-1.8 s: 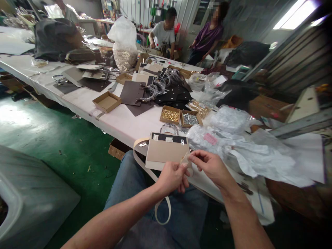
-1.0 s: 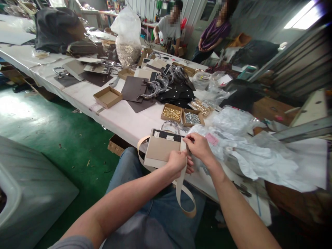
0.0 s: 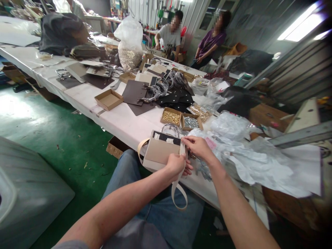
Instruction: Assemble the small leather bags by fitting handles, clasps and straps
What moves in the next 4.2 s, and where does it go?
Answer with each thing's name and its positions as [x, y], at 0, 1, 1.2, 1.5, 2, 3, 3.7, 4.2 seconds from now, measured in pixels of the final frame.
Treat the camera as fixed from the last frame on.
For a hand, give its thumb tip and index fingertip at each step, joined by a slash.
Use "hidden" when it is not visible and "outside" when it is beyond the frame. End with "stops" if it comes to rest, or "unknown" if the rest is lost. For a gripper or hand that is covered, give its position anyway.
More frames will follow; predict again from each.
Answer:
cream tape strip on a roll: [177, 180] [173, 185] [172, 187] [169, 191] [182, 160] [178, 161] [182, 150] [135, 163]
left hand: [186, 150]/[190, 162] [186, 155]/[189, 167] [185, 157]/[187, 169] [187, 160]/[185, 174] [188, 170]/[186, 170] [180, 165]/[181, 172] [183, 156]/[187, 163] [142, 140]/[139, 146]
right hand: [183, 140]/[181, 139] [183, 149]/[181, 145] [183, 150]/[183, 146] [183, 150]/[183, 146] [182, 150]/[180, 145] [180, 152]/[183, 148] stops

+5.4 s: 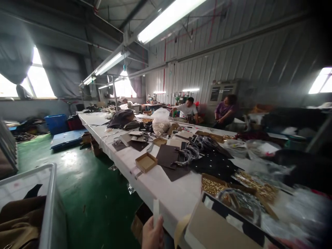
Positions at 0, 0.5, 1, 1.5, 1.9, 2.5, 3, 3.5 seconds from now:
cream tape strip on a roll: [156, 211] [142, 213] [127, 215] [149, 219] [162, 228] [140, 234] [110, 210] [108, 243]

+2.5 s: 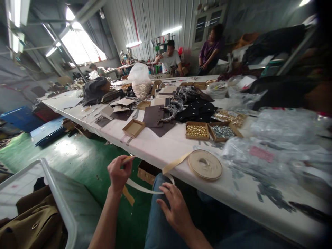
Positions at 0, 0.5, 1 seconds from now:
cream tape strip on a roll: [136, 185] [106, 179] [116, 196]
left hand: [133, 158]/[129, 159] [97, 146]/[94, 148] [124, 166]/[122, 171]

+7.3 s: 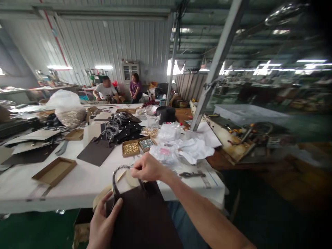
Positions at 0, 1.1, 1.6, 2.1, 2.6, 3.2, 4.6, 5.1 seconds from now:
dark brown bag panel with handle: [141, 218] [147, 201] [142, 191] [136, 184] stops
small metal thread snips: hidden hidden [116, 193] [104, 178] hidden hidden hidden hidden
small gold clasp: hidden hidden [167, 143] [166, 144] [170, 144] [140, 202] [136, 215] [143, 213]
right hand: [132, 170]/[144, 171] [145, 167]/[143, 168] [168, 141]/[168, 142] [167, 143]/[166, 143] [170, 141]/[170, 139] [152, 213]/[146, 220] [140, 220]/[133, 211] [187, 177]/[184, 172]

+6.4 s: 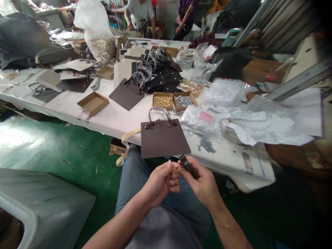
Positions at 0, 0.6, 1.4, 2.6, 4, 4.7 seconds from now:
small gold clasp: [175, 168] [168, 164] [169, 164] [173, 168] [176, 177] [175, 179]
dark metal pliers: [189, 167] [192, 167] [193, 168] [189, 175] [194, 189] [202, 184]
left hand: [174, 162]/[181, 169] [168, 163]/[176, 161] [169, 164]/[176, 162] [173, 173]/[180, 164] [176, 178]/[180, 179] [176, 181]/[180, 175]
right hand: [180, 169]/[179, 165] [195, 173]/[188, 157] [197, 168]/[190, 160] [175, 172]/[175, 170] [182, 182]/[180, 183] [188, 179]/[187, 182]

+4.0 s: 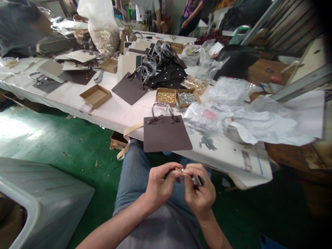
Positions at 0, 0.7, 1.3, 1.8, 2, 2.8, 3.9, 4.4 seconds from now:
small gold clasp: [179, 170] [178, 171] [180, 169] [184, 165] [180, 164] [182, 164] [177, 168] [176, 168]
dark metal pliers: [198, 181] [206, 176] [200, 178] [204, 170] [225, 153] [231, 143] stops
left hand: [179, 171]/[183, 172] [180, 173]/[184, 168] [181, 172]/[187, 171] [185, 167]/[189, 166] [181, 166]/[182, 162] [184, 167]/[186, 162] [175, 168]/[178, 170] [173, 168]/[174, 166]
right hand: [185, 175]/[183, 175] [191, 172]/[190, 175] [185, 172]/[185, 174] [191, 166]/[191, 170] [213, 153]/[215, 148] [188, 168]/[185, 165] [181, 172]/[179, 171] [181, 172]/[179, 171]

